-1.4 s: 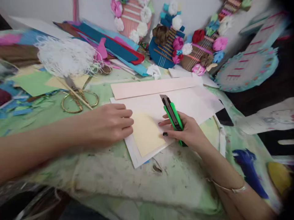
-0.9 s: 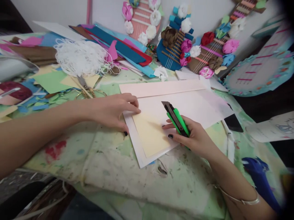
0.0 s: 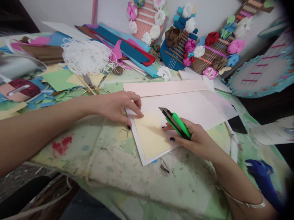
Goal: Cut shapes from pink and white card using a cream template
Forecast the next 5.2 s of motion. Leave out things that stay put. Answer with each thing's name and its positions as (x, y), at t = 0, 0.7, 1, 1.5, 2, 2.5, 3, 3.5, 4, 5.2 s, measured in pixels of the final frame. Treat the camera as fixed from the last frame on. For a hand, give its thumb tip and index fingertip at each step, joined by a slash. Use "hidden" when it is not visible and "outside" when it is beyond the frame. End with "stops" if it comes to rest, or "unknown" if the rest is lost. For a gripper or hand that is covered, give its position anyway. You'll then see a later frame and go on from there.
left hand: (121, 122)/(130, 117) (121, 121)/(129, 119) (121, 121)/(128, 119) (121, 121)/(128, 119) (122, 124)/(130, 120) (124, 126)/(132, 119) (127, 124)/(133, 121) stops

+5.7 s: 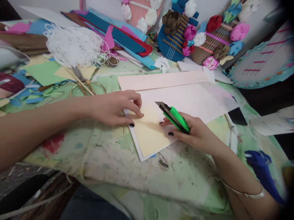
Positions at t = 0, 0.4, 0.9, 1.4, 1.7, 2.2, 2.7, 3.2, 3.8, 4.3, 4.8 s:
green and black utility knife: (174, 118) (174, 118) (176, 118) (182, 116) (184, 114) (258, 84) (185, 108) (202, 114) (198, 107) (223, 93) (185, 102)
cream card template: (150, 134) (150, 134) (153, 137) (157, 139) stops
left hand: (123, 119)/(129, 119) (124, 120)/(130, 120) (138, 139)/(143, 125) (147, 146)/(149, 122) (146, 147)/(149, 123) (145, 148)/(149, 124) (145, 148)/(149, 125) (147, 147)/(148, 124) (146, 147)/(148, 125) (147, 146)/(148, 123) (146, 149)/(148, 124)
right hand: (162, 132)/(152, 119) (161, 132)/(152, 119) (160, 132)/(152, 120) (164, 122)/(158, 112) (169, 119)/(168, 98) (223, 109)/(202, 91) (157, 107)/(165, 92) (178, 116)/(187, 101) (174, 109)/(182, 97) (172, 81)/(173, 86) (149, 102)/(155, 101)

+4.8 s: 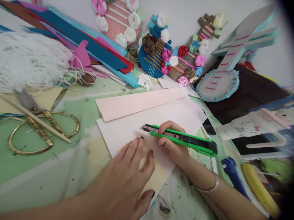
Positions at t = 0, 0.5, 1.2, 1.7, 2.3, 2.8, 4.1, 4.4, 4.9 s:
green and black utility knife: (180, 138) (179, 137) (184, 141) (182, 142) (182, 145) (182, 145) (182, 147) stops
left hand: (145, 192)/(141, 157) (143, 190)/(141, 155) (142, 189)/(136, 150) stops
right hand: (145, 139)/(148, 133) (147, 131)/(142, 122) (142, 133)/(139, 133) (140, 133)/(138, 133) (140, 135)/(135, 132) stops

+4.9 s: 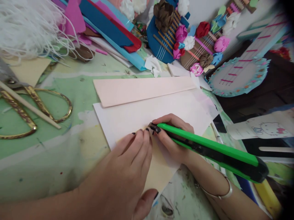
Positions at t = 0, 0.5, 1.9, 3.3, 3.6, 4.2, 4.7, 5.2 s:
green and black utility knife: (204, 147) (205, 149) (206, 149) (211, 154) (211, 154) (211, 156) (212, 155) (215, 163)
right hand: (147, 129)/(143, 125) (148, 130)/(144, 124) (148, 131)/(144, 127) (150, 133)/(145, 129) (150, 133)/(146, 129) (151, 134)/(146, 130) (150, 134)/(145, 130) (149, 136)/(146, 131)

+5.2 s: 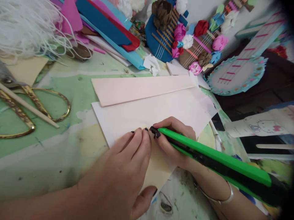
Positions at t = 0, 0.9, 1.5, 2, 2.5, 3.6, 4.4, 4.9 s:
green and black utility knife: (211, 159) (208, 161) (202, 170) (205, 171) (207, 174) (214, 179) (217, 181) (219, 181)
right hand: (147, 134)/(144, 129) (147, 135)/(143, 130) (147, 136)/(143, 131) (149, 138)/(145, 132) (149, 140)/(145, 133) (152, 142)/(147, 137) (154, 144)/(149, 138) (154, 145)/(150, 139)

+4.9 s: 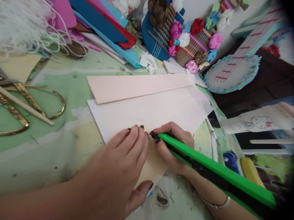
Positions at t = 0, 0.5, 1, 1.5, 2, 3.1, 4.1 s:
green and black utility knife: (210, 172) (211, 173) (212, 173) (214, 173) (214, 171) (211, 184) (208, 188)
left hand: (142, 178)/(138, 138) (143, 179)/(139, 139) (142, 178)/(138, 140) (142, 180)/(139, 142) stops
right hand: (150, 141)/(145, 135) (150, 141)/(146, 137) (151, 142)/(147, 138) (152, 141)/(146, 138) (153, 143)/(148, 140) (151, 145)/(148, 141) (152, 149)/(149, 144)

